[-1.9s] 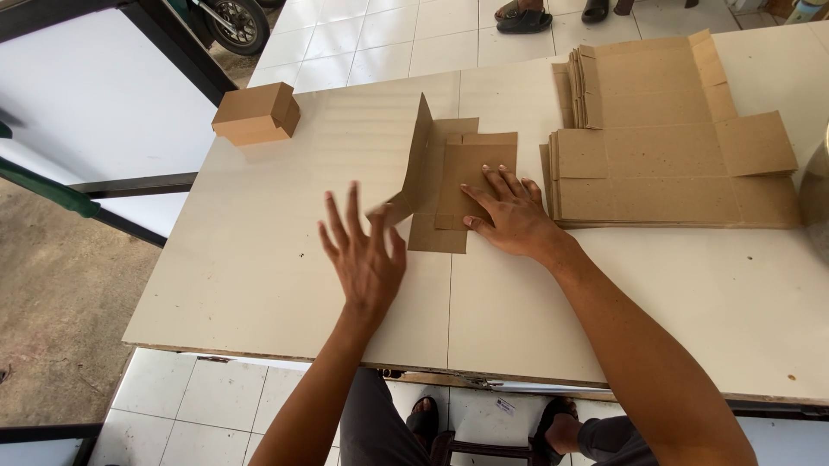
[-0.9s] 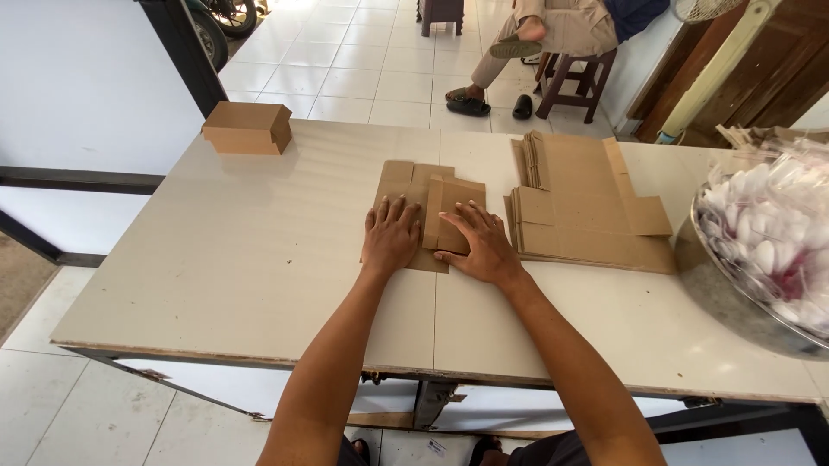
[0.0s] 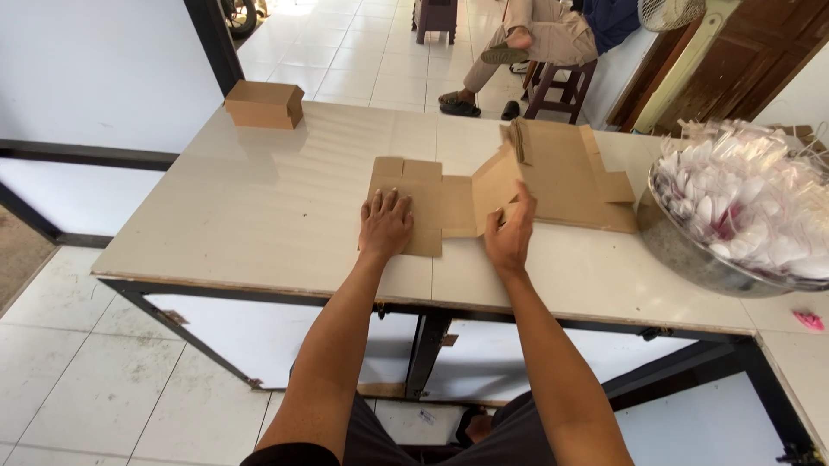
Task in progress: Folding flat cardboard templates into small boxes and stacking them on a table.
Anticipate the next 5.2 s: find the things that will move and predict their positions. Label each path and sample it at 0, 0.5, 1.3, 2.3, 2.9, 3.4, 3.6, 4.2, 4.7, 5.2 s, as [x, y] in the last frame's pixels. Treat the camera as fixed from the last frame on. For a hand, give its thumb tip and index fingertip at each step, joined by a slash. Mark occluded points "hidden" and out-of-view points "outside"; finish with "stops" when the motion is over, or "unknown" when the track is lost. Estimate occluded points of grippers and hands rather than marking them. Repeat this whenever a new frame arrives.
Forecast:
brown cardboard box template: [443, 205] [444, 213] [435, 190] [400, 165] [400, 166] [396, 170] [396, 171] [397, 184] [396, 197] [400, 190]
left hand: [409, 213]/[409, 200] [407, 224]/[407, 208] [419, 196]/[414, 187] [428, 180]/[436, 156] [447, 184]/[455, 173] [449, 188]/[454, 173] [448, 189]/[453, 174] [449, 204]/[454, 187] [457, 213]/[457, 176] [456, 212]/[454, 170]
right hand: [501, 213]/[518, 184] [528, 226]/[548, 212] [516, 216]/[524, 188] [498, 191]/[467, 182] [483, 187]/[480, 188] [473, 196]/[480, 190] [485, 190]/[483, 189] [488, 172]/[479, 179] [474, 180]/[472, 178] [482, 181]/[487, 186]

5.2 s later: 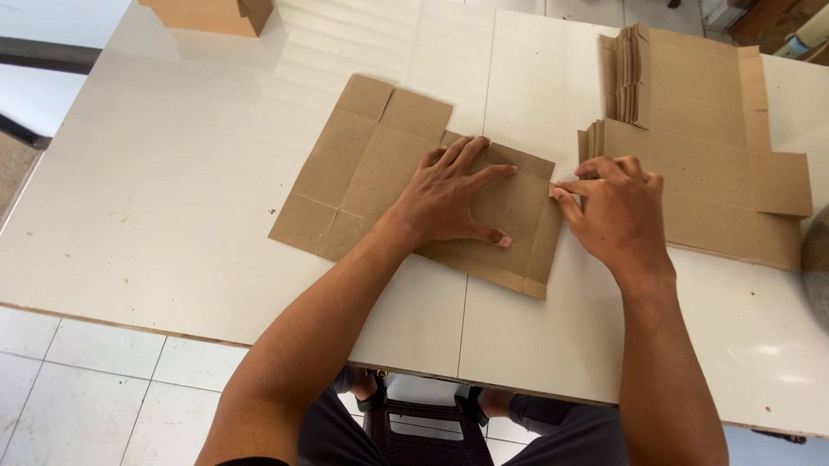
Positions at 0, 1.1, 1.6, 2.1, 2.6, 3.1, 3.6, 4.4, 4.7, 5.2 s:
brown cardboard box template: [421, 192] [424, 200] [420, 198] [428, 187] [430, 180] [436, 186] [440, 185] [442, 179] stops
left hand: [508, 247]/[514, 167] [488, 173]/[494, 167] [493, 185]/[492, 178] [496, 185]/[502, 129] [490, 184]/[491, 145] [490, 182]/[491, 141] [457, 260]/[504, 186] [458, 150]/[462, 107] [469, 150]/[473, 140] [454, 145]/[462, 127]
right hand: [558, 193]/[563, 197] [565, 165]/[569, 152] [525, 192]/[524, 183] [499, 248]/[506, 194] [478, 236]/[497, 213] [539, 229]/[523, 207] [539, 210]/[527, 200] [511, 274]/[518, 206] [518, 228]/[523, 210] [523, 223]/[521, 208]

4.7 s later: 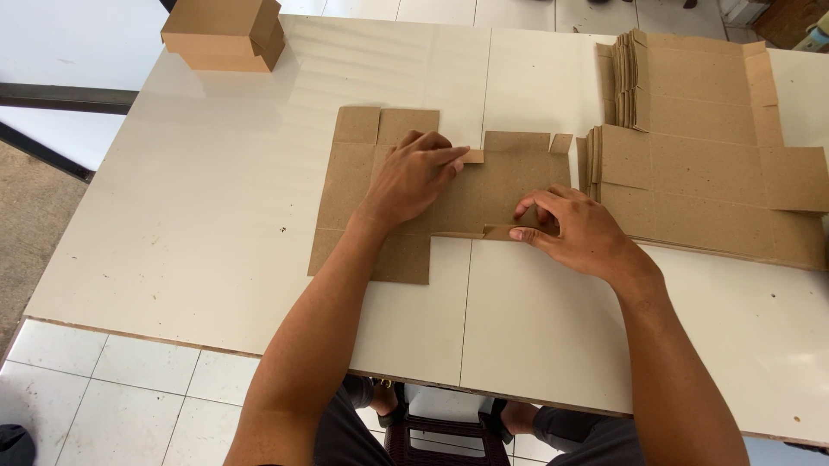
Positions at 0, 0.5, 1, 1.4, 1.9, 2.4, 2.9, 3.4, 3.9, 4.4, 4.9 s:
left hand: [460, 161]/[466, 151] [447, 158]/[455, 140] [460, 259]/[463, 160] [409, 148]/[413, 114] [413, 149]/[423, 99] [406, 182]/[424, 153] [360, 150]/[348, 153] [389, 260]/[395, 253] [419, 217]/[386, 153] [355, 209]/[385, 254] [344, 196]/[320, 180]
right hand: [513, 234]/[519, 216] [518, 229]/[517, 215] [509, 261]/[516, 215] [473, 258]/[463, 218] [475, 262]/[453, 247] [474, 265]/[455, 242] stops

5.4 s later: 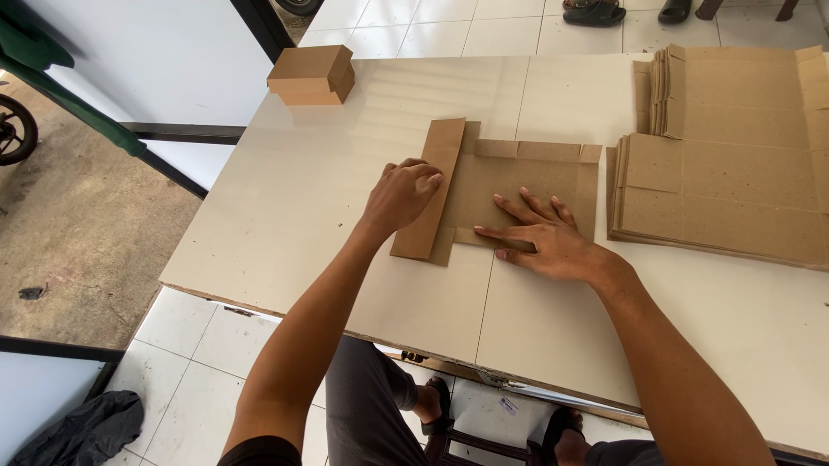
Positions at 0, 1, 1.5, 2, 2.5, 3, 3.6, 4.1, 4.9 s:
brown cardboard box template: [482, 192] [483, 197] [460, 231] [448, 195] [485, 171] [484, 165] [484, 158] stops
left hand: [439, 177]/[438, 173] [424, 299]/[440, 275] [384, 257]/[396, 258] [439, 244]/[441, 204] [488, 211]/[488, 184] [414, 191]/[431, 163] [404, 183]/[409, 167] [418, 192]/[418, 175] [436, 199]/[445, 197]
right hand: [493, 255]/[479, 234] [493, 261]/[480, 241] [495, 228]/[501, 231] [549, 176]/[536, 185] [497, 219]/[491, 201] [506, 210]/[499, 187] [534, 186]/[529, 181] [519, 190]/[529, 184] [510, 201]/[500, 198]

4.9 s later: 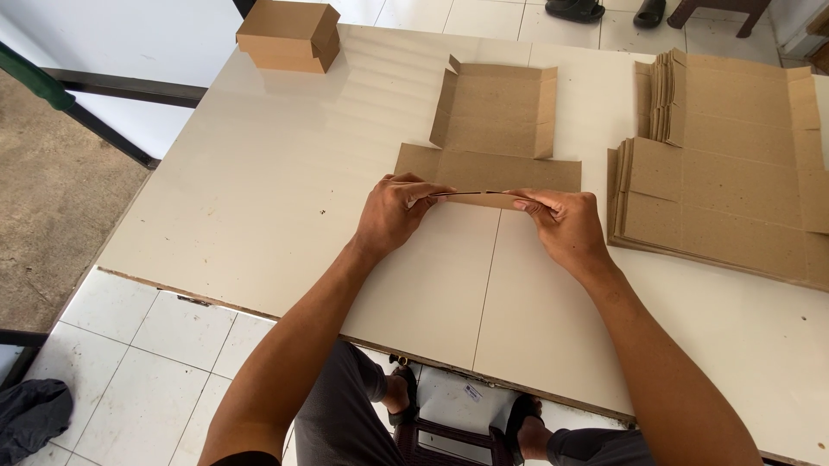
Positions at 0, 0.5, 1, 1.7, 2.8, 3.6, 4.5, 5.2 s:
brown cardboard box template: [490, 151] [488, 162] [492, 162] [499, 162] [509, 165] [491, 189] [497, 212] [495, 204]
left hand: [439, 194]/[449, 193] [398, 160]/[409, 159] [390, 164]/[403, 149] [460, 224]/[472, 195] [479, 143]/[485, 134] [452, 150]/[470, 134] [466, 161]/[467, 205] [459, 261]/[452, 267]
right hand: [520, 202]/[509, 199] [567, 168]/[554, 158] [615, 164]/[611, 149] [508, 220]/[502, 193] [533, 210]/[530, 181] [563, 183]/[552, 158] [565, 186]/[551, 219] [510, 262]/[517, 251]

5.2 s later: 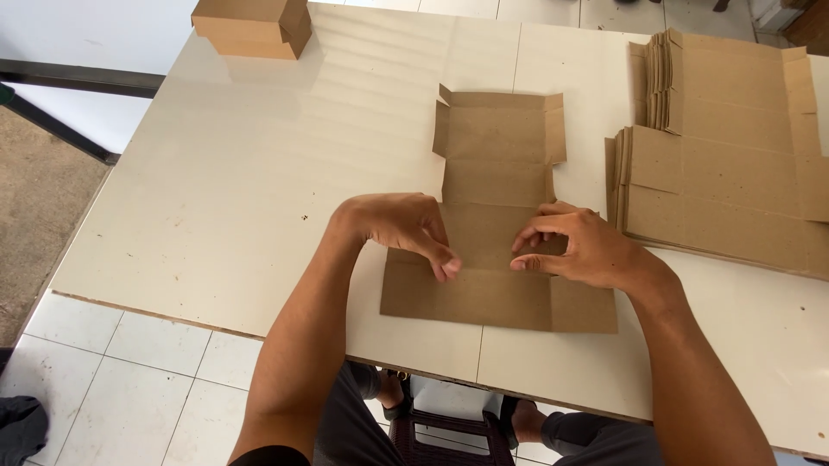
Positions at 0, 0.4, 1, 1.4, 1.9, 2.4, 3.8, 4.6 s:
brown cardboard box template: [496, 208] [497, 189] [496, 187] [494, 183] [489, 222] [486, 242] [487, 256] [486, 258]
left hand: [461, 275]/[452, 279] [449, 229]/[466, 216] [453, 182]/[464, 158] [482, 205]/[497, 197] [462, 182]/[464, 183] [442, 203]/[452, 205] [453, 192]/[447, 187] [464, 190]/[470, 173]
right hand: [513, 269]/[519, 255] [503, 216]/[518, 201] [512, 196]/[531, 161] [500, 212]/[508, 206] [526, 194]/[535, 192] [523, 201]/[544, 218] [515, 198]/[526, 196] [535, 188]/[538, 168]

